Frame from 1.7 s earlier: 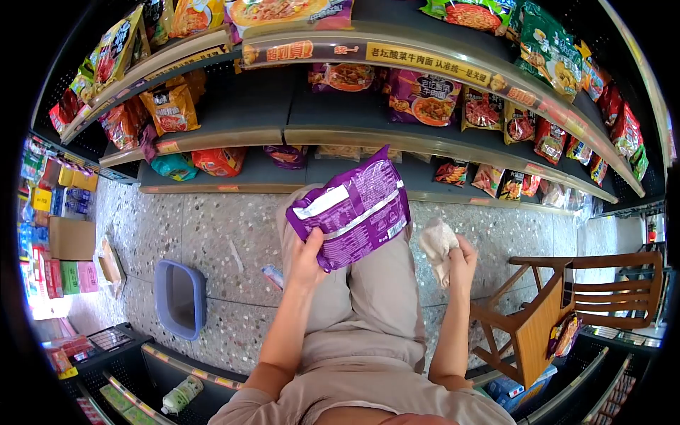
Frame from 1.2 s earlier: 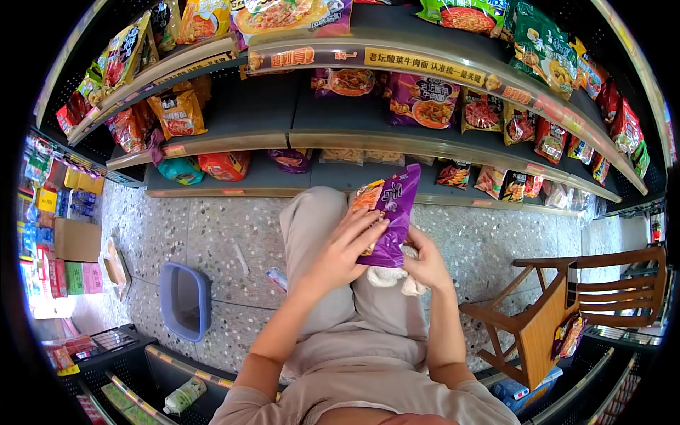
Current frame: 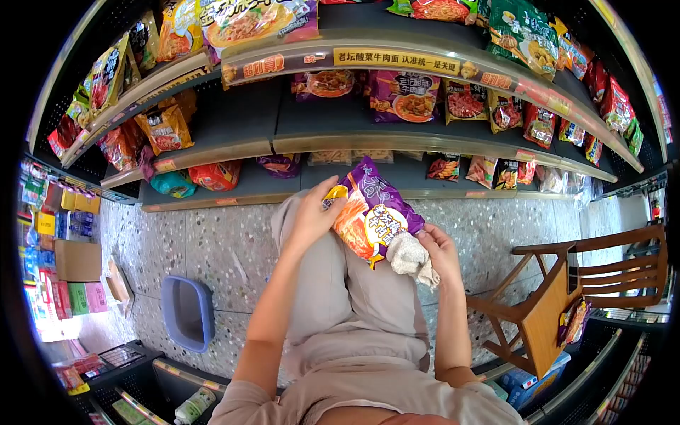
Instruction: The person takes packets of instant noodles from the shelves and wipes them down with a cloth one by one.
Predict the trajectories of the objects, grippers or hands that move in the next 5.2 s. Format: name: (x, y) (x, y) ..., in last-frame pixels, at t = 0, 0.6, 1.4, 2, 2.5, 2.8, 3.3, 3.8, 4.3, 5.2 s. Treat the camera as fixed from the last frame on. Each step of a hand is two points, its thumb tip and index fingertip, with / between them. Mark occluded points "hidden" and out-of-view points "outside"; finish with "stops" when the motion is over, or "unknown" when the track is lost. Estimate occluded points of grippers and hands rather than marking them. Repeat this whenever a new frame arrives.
purple noodle packet: (374, 212) (408, 218) (502, 287) (494, 278) (508, 281) (508, 299) (495, 284) (494, 282) (486, 279) (486, 279)
white cloth: (411, 258) (425, 280) (514, 344) (502, 314) (442, 301) (428, 290) (429, 274) (415, 238) (378, 217) (258, 110)
wooden chair: (557, 300) (557, 300) (572, 311) (573, 312) (575, 307) (569, 303) (524, 272) stops
left hand: (343, 199)/(333, 177) (378, 211)/(373, 187) (485, 272)/(489, 251) (474, 262)/(477, 242) (492, 266)/(495, 249) (505, 288)/(506, 276) (494, 270)/(493, 263) (493, 263)/(499, 242) (369, 187)/(372, 174) (215, 121)/(218, 111)
right hand: (419, 234)/(415, 227) (431, 255)/(426, 251) (520, 346)/(518, 339) (517, 313)/(512, 306) (480, 280)/(473, 264) (449, 273)/(445, 262) (446, 260)/(437, 247) (436, 242)/(424, 226) (391, 201)/(394, 189) (252, 94)/(261, 74)

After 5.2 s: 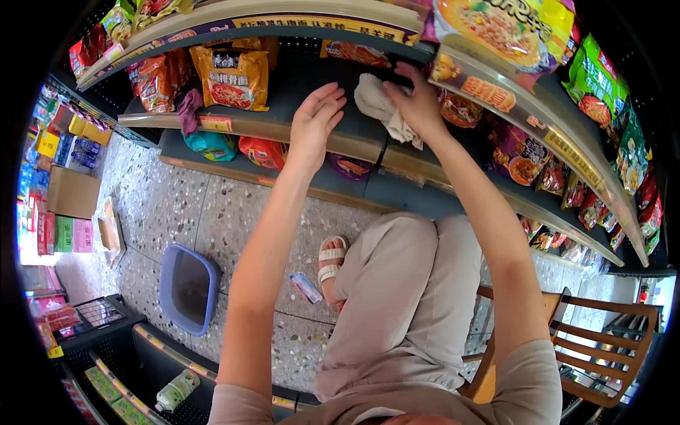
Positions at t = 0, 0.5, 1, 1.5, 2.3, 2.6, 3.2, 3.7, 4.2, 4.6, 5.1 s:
purple noodle packet: (356, 53) (340, 51) (331, 51) (369, 90) (463, 254) (454, 248) (459, 238) (456, 248) (454, 243) (456, 249) (453, 242)
white cloth: (382, 106) (379, 72) (366, 73) (414, 139) (483, 287) (513, 259) (446, 249) (526, 217) (445, 232) (523, 195) (455, 234)
left hand: (334, 100)/(335, 86) (308, 99)/(310, 86) (301, 108)/(303, 94) (294, 147)/(295, 130) (438, 254)/(438, 242) (432, 246)/(433, 237) (424, 249)/(426, 238) (428, 249)/(433, 237) (428, 250)/(433, 239) (426, 250)/(431, 237) (423, 252)/(429, 243)
right hand: (386, 85)/(400, 65) (370, 46)/(379, 43) (364, 49)/(374, 43) (412, 106)/(411, 102) (491, 258)/(484, 244) (534, 253)/(533, 246) (452, 276)/(450, 256) (519, 244)/(531, 220) (461, 253)/(452, 236) (513, 227)/(524, 201) (460, 264)/(460, 243)

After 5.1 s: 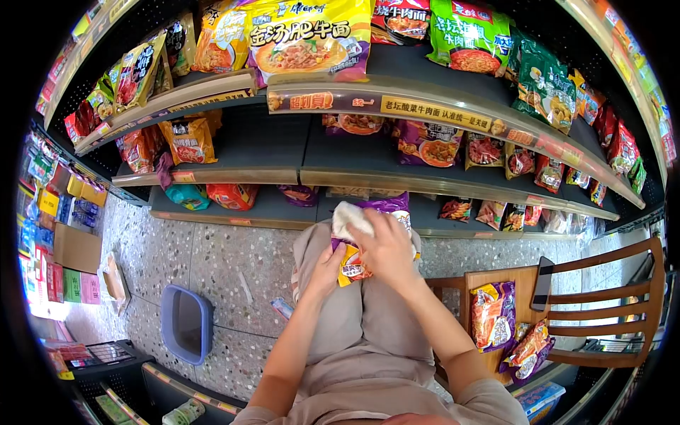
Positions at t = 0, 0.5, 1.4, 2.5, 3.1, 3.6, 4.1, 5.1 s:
purple noodle packet: (372, 234) (371, 236) (368, 236) (369, 237) (338, 225) (342, 228) (384, 240) (374, 241)
white cloth: (351, 221) (446, 205) (400, 253) (439, 224) (346, 239) (367, 242) (408, 294) (351, 236)
left hand: (342, 247)/(351, 239) (338, 241)/(348, 237) (332, 237)/(350, 233) (331, 237)/(347, 231) (313, 244)/(329, 236) (339, 259)/(340, 240) (337, 251)/(331, 236) (334, 246)/(340, 236)
right hand: (367, 247)/(355, 227) (446, 225)/(448, 203) (405, 277)/(399, 258) (439, 246)/(437, 226) (343, 288)/(347, 249) (359, 276)/(365, 252) (424, 256)/(418, 246) (365, 263)/(354, 248)

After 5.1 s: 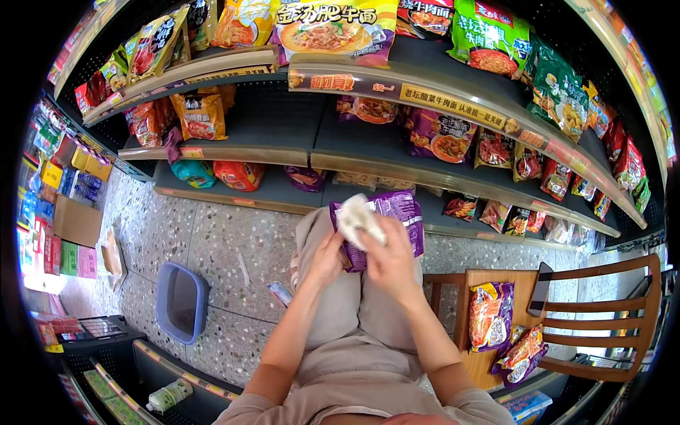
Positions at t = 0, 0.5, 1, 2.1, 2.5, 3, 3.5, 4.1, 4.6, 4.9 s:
white cloth: (359, 220) (399, 172) (362, 216) (391, 228) (379, 230) (441, 223) (371, 254) (428, 223) (375, 227) (436, 219)
right hand: (371, 249)/(361, 231) (412, 200)/(403, 183) (381, 243)/(366, 225) (403, 252)/(395, 234) (388, 253)/(383, 241) (442, 250)/(441, 228) (382, 278)/(371, 263) (431, 251)/(428, 231) (390, 251)/(380, 237) (439, 243)/(436, 228)

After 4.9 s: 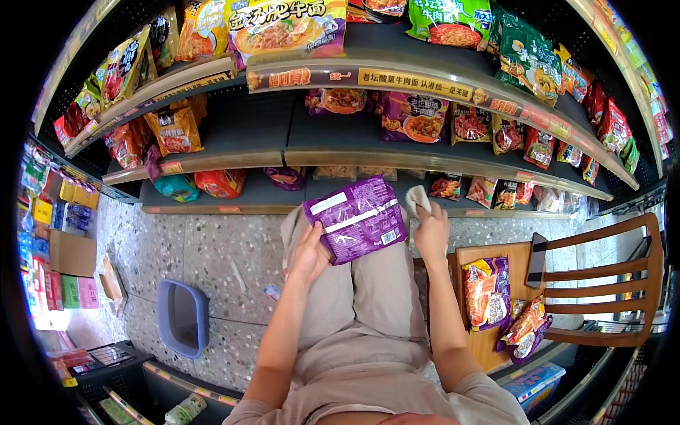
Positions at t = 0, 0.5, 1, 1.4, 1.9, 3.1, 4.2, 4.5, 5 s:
purple noodle packet: (356, 220) (383, 213) (508, 276) (507, 296) (503, 306) hidden hidden hidden (477, 285)
yellow-orange noodle packet: (174, 131) (174, 131) (174, 131) (174, 131) (174, 131) (174, 131) (191, 126) (218, 157) (248, 233)
white cloth: (418, 201) (432, 245) (478, 328) (489, 354) (537, 337) (214, 142) (227, 145) (275, 171) (301, 228)
left hand: (317, 219)/(329, 209) (346, 219)/(354, 204) (495, 308)/(522, 288) (501, 330)/(524, 317) (491, 340)/(505, 328) (195, 168)/(193, 160) (179, 182)/(181, 178) (174, 189)/(180, 180) (202, 239)/(210, 230)
right hand: (424, 224)/(419, 210) (433, 266)/(432, 244) (496, 306)/(502, 291) (508, 338)/(512, 327) (535, 345)/(546, 338) (206, 146)/(212, 136) (207, 121)/(211, 125) (248, 144)/(247, 143) (276, 218)/(275, 217)

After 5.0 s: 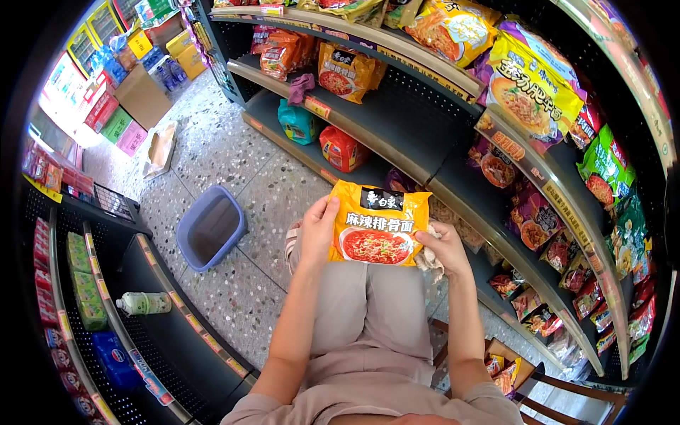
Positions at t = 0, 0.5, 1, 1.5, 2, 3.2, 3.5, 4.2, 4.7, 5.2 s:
yellow-orange noodle packet: (379, 225) (393, 228) (387, 221) (386, 224) (385, 224) (386, 223) (388, 222) (386, 225) (381, 226) (365, 200)
white cloth: (429, 255) (445, 233) (340, 232) (428, 185) (395, 190) (358, 225) (360, 271) (437, 225) (420, 218) (365, 209)
left hand: (335, 199)/(345, 196) (353, 207)/(363, 200) (344, 208)/(356, 200) (350, 207)/(363, 198) (349, 206)/(362, 198) (346, 212)/(358, 203) (346, 207)/(359, 197) (347, 207)/(359, 200) (345, 209)/(358, 202) (330, 206)/(342, 190)
right hand: (416, 234)/(412, 230) (448, 226)/(446, 222) (348, 259)/(341, 245) (437, 213)/(429, 196) (407, 220)/(398, 201) (362, 255)/(363, 246) (369, 296)/(372, 291) (436, 249)/(434, 235) (423, 247)/(420, 225) (347, 258)/(355, 228)

